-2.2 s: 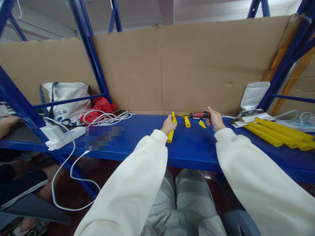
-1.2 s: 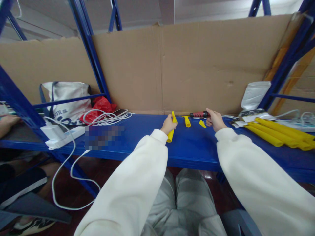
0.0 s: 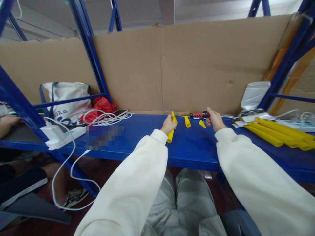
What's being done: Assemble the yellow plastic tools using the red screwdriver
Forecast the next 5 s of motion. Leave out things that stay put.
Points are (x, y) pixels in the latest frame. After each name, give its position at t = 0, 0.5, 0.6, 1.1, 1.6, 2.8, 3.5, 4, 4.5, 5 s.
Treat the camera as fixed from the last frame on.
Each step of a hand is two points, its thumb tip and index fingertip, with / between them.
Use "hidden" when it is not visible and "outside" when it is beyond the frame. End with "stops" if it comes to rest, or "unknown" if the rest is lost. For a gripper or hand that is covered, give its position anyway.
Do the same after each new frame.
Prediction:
red and black screwdriver: (198, 115) (198, 116) (198, 115) (198, 115) (200, 116) (186, 130) stops
yellow plastic scraper: (173, 128) (172, 129) (172, 128) (172, 128) (172, 128) (180, 127) (179, 127) (176, 127) (180, 125) (204, 126)
left hand: (175, 124)/(174, 118) (175, 124)/(174, 118) (175, 123)/(174, 118) (175, 124)/(175, 119) (175, 123)/(174, 115) (183, 127)/(188, 116) (185, 124)/(186, 114) (182, 120)/(181, 112) (185, 119)/(184, 112) (210, 120)/(208, 116)
right hand: (203, 105)/(208, 112) (202, 106)/(208, 112) (202, 106)/(207, 112) (202, 107)/(207, 112) (205, 107)/(210, 112) (186, 118)/(191, 120) (188, 116)/(193, 119) unknown

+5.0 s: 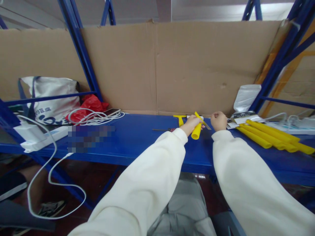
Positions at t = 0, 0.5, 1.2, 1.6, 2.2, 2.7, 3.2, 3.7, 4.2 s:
yellow plastic scraper: (198, 127) (197, 123) (170, 114) (176, 118) (178, 121) stops
thin metal blade: (206, 125) (206, 124) hidden hidden (197, 120) (189, 119) (208, 123) stops
left hand: (203, 122)/(202, 117) (201, 119)/(202, 116) (168, 119)/(174, 111) (169, 123)/(180, 118) (172, 125)/(182, 123) stops
right hand: (213, 116)/(210, 116) (209, 118)/(206, 118) (203, 127)/(201, 128) (203, 124)/(199, 125) (200, 122)/(195, 123) (190, 120)/(191, 123) (206, 123)/(211, 126) stops

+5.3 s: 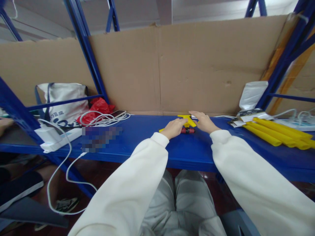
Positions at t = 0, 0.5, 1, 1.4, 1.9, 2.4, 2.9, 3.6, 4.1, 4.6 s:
yellow plastic scraper: (186, 122) (186, 121) (185, 120) (185, 120) (184, 119) (184, 119) (184, 119) (184, 119) (182, 119) (194, 111)
small yellow plastic plate: hidden (195, 112) (200, 121) (195, 123) (189, 121) stops
left hand: (180, 126)/(188, 122) (180, 126)/(189, 123) (178, 125)/(188, 122) (178, 124)/(187, 121) (176, 123)/(185, 120) (176, 123)/(185, 120) (176, 123)/(185, 119) (177, 123)/(185, 120) (177, 124)/(184, 116) (184, 129)/(190, 119)
right hand: (193, 120)/(187, 112) (195, 116)/(192, 116) (201, 122)/(201, 120) (198, 123)/(196, 124) (190, 125)/(190, 126) (193, 125)/(192, 124) (192, 125)/(190, 125) (191, 122)/(189, 122) (185, 118)/(183, 118) (202, 105)/(201, 107)

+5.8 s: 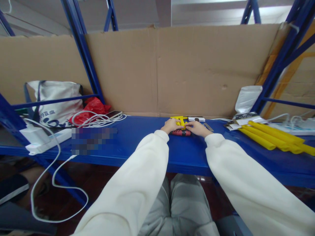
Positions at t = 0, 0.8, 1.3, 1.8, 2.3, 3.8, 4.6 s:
yellow plastic scraper: hidden hidden hidden hidden hidden (221, 112) (190, 120)
black and white card sleeve: hidden hidden hidden hidden hidden (215, 108) (187, 114)
left hand: (183, 128)/(180, 123) (184, 129)/(180, 123) (179, 123)/(180, 120) (177, 124)/(182, 124) (177, 125)/(182, 124) (178, 123)/(181, 118) (189, 122)/(191, 116)
right hand: (187, 127)/(182, 127) (186, 127)/(181, 127) (196, 122)/(193, 121) (228, 125)/(235, 123) (236, 126)/(235, 124) (218, 115)/(219, 110) (191, 120)/(189, 114)

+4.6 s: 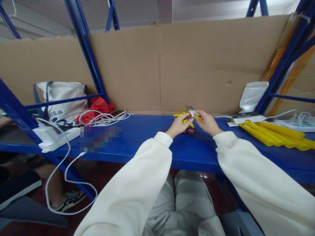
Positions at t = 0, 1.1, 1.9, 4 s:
yellow plastic scraper: (193, 117) (197, 123) (183, 117) hidden
black and white card sleeve: (190, 111) (186, 114) (188, 114) (199, 113)
left hand: (193, 119)/(194, 114) (178, 112)/(178, 112) (172, 116)/(166, 111) unknown
right hand: (194, 118)/(192, 112) (191, 117)/(194, 119) (194, 112)/(199, 118) (205, 110)/(209, 112)

